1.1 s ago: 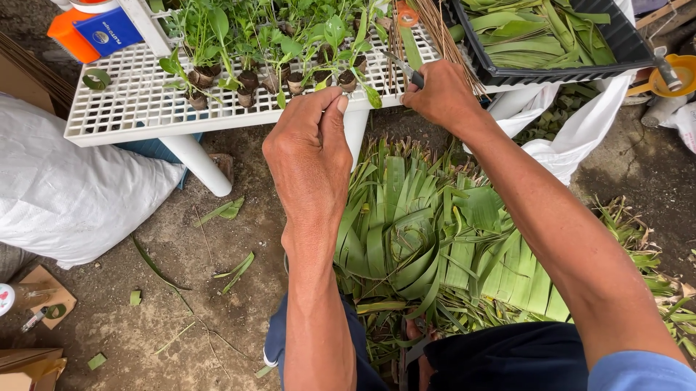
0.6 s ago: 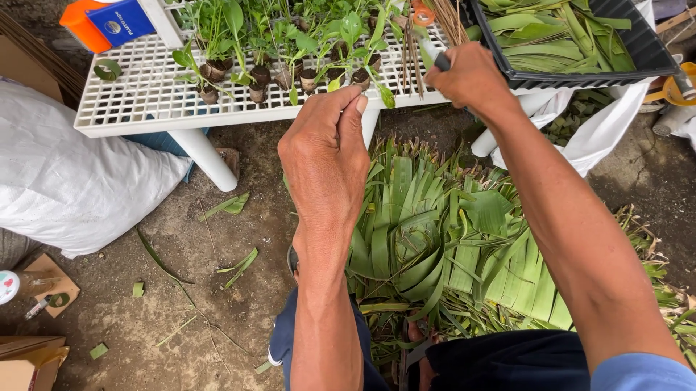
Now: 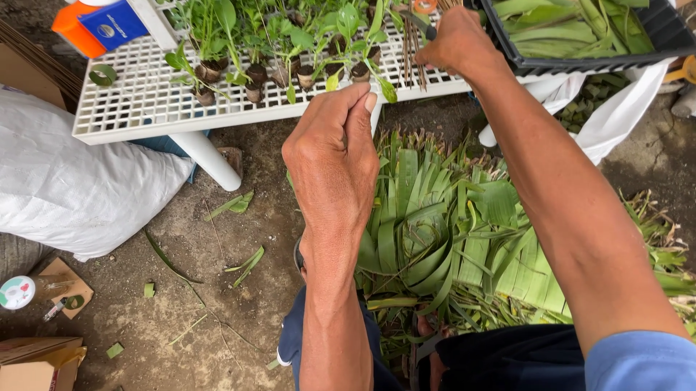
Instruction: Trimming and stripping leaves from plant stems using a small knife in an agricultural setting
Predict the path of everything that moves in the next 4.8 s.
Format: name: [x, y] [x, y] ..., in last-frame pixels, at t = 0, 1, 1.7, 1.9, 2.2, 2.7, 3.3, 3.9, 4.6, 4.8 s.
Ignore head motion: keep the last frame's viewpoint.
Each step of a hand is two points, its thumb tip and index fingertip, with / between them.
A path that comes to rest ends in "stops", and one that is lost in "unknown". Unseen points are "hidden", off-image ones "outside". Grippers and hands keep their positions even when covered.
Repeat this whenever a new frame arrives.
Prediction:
small black-handled knife: [425, 28] hidden [605, 199] [617, 199] [627, 214] [622, 222] [587, 192] [583, 202] [582, 308] [586, 225]
thin brown stick: hidden [450, 47] [482, 131] [491, 134] [560, 202] [442, 189] [411, 187] [421, 200] [521, 152] [529, 162]
left hand: [369, 104]/[363, 88] [376, 109]/[373, 94] [500, 153]/[502, 152] [513, 164]/[514, 170] [555, 209]/[558, 192] [554, 207]/[568, 210] [518, 210]/[523, 212] [516, 207]/[533, 215] [512, 167]/[512, 157] [517, 176]/[518, 164]
right hand: [422, 63]/[440, 55] [456, 45]/[456, 60] [563, 217]/[545, 214] [570, 225]/[570, 216] [588, 214]/[592, 211] [585, 213]/[591, 211] [556, 209]/[559, 206] [558, 212]/[556, 216] [576, 332]/[556, 329] [614, 244]/[560, 235]

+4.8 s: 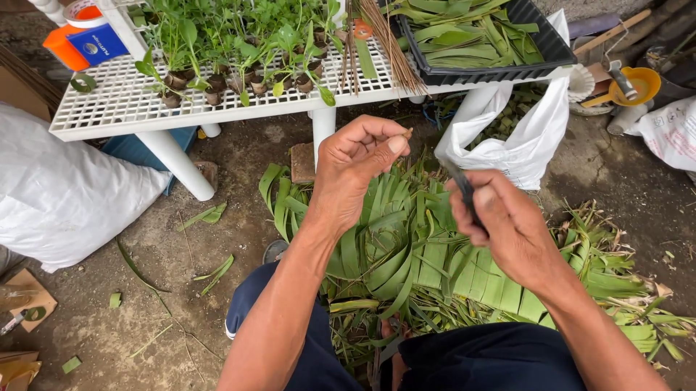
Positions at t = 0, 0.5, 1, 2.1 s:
small black-handled knife: [462, 182] [468, 159] [465, 169] [459, 181]
thin brown stick: [409, 131] [433, 152] [454, 174] [451, 182]
left hand: [401, 142]/[402, 134] [424, 160]/[428, 154] [443, 172]/[454, 170] [444, 182]/[449, 182]
right hand: [481, 195]/[448, 194] [483, 184]/[470, 173] [475, 188]/[465, 173] [467, 196]/[468, 180]

